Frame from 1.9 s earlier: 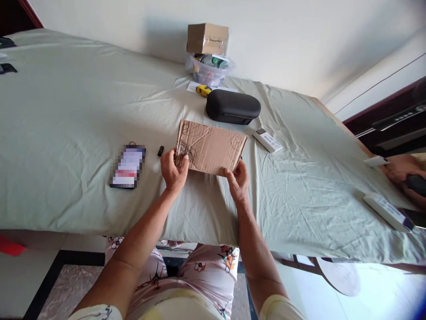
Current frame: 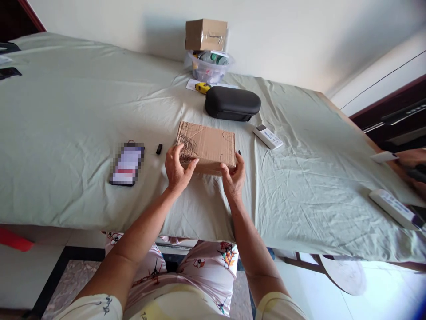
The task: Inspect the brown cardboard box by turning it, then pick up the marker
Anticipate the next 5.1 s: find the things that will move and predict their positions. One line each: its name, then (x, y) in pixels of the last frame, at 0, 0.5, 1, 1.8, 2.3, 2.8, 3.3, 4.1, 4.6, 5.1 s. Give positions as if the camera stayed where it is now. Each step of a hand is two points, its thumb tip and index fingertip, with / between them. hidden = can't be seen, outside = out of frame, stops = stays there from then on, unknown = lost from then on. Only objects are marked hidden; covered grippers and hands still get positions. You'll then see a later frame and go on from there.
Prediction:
left hand: (196, 157)/(182, 145) (181, 161)/(176, 147) (191, 161)/(173, 143) (203, 163)/(173, 144) (194, 157)/(172, 143) (177, 153)/(174, 144) (176, 153)/(176, 149) (197, 166)/(173, 145) (199, 165)/(171, 144) (188, 161)/(170, 142)
right hand: (221, 163)/(234, 154) (220, 170)/(223, 170) (217, 167)/(226, 166) (209, 164)/(228, 163) (230, 162)/(230, 162) (244, 164)/(241, 164) (232, 161)/(232, 162) (210, 168)/(228, 161) (208, 165)/(230, 157) (222, 167)/(224, 159)

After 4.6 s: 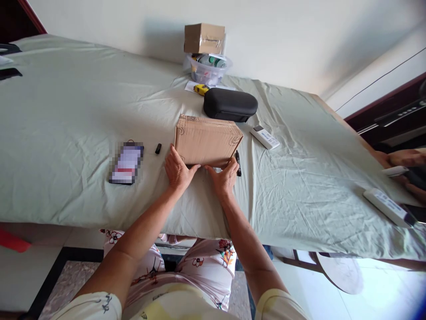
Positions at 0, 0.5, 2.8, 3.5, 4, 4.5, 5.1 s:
brown cardboard box with scribbled corners: (207, 141) (204, 140) (202, 135) (205, 135) (206, 136) (195, 137) (198, 143)
left hand: (198, 164)/(170, 143) (187, 161)/(169, 142) unknown
right hand: (207, 165)/(228, 156) (221, 166)/(223, 158) (197, 173)/(207, 170) (220, 168)/(221, 165) (227, 166)/(229, 162) (216, 165)/(218, 157) (211, 169)/(223, 150)

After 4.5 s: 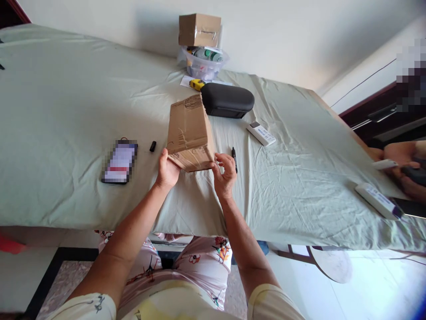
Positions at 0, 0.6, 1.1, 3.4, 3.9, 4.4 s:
brown cardboard box with scribbled corners: (190, 134) (193, 141) (188, 139) (200, 137) (201, 138) (205, 141)
left hand: (165, 146)/(181, 138) (159, 143)/(187, 140) (157, 145)/(186, 141) unknown
right hand: (212, 163)/(214, 155) (206, 166)/(219, 147) (189, 170)/(206, 149) (195, 168)/(200, 155) (195, 169)/(200, 156) (195, 171)/(204, 157)

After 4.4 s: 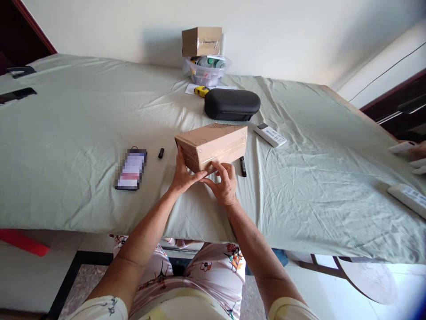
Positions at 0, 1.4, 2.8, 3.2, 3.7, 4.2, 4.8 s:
left hand: (207, 172)/(180, 143) (191, 161)/(180, 139) (203, 163)/(186, 151) (210, 164)/(187, 151) (203, 162)/(185, 151) stops
right hand: (202, 176)/(210, 162) (243, 160)/(247, 157) (232, 163)/(241, 159) (217, 166)/(237, 156) (236, 161)/(242, 158) stops

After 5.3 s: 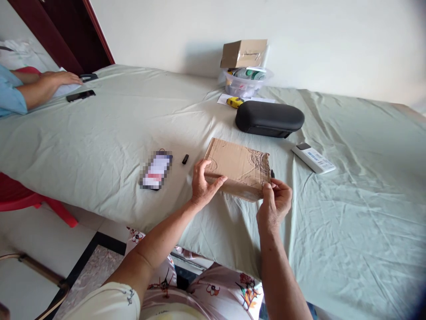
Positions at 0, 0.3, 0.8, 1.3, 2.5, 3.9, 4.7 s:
brown cardboard box with scribbled corners: (237, 169) (237, 169) (237, 167) (229, 165) (237, 162) (242, 157) (244, 160)
left hand: (225, 176)/(210, 162) (225, 176)/(209, 161) (232, 181)/(211, 164) (219, 171)/(211, 156) (225, 183)/(228, 176) (218, 170)/(216, 161) (214, 170)/(210, 163)
right hand: (266, 183)/(270, 180) (266, 182)/(269, 181) (239, 182)/(266, 174) (250, 186)/(251, 183) (262, 182)/(259, 179) (241, 186)/(257, 170) (229, 194)/(235, 174)

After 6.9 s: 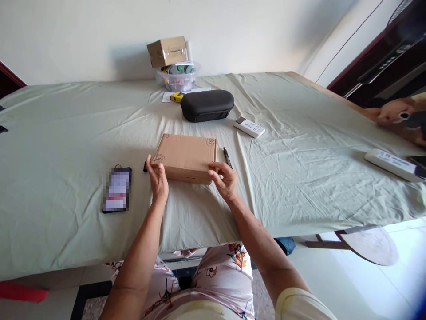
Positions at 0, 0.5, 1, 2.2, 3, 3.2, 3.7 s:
left hand: (159, 164)/(149, 154) (190, 179)/(185, 162) (186, 175)/(184, 166) (180, 172)/(179, 169) (168, 168)/(170, 161) (172, 169)/(170, 160) (196, 178)/(184, 161)
right hand: (208, 171)/(210, 167) (193, 181)/(188, 177) (214, 163)/(210, 159) (209, 166)/(206, 164) (201, 175)/(200, 172) (196, 178)/(194, 175) (196, 176)/(191, 174)

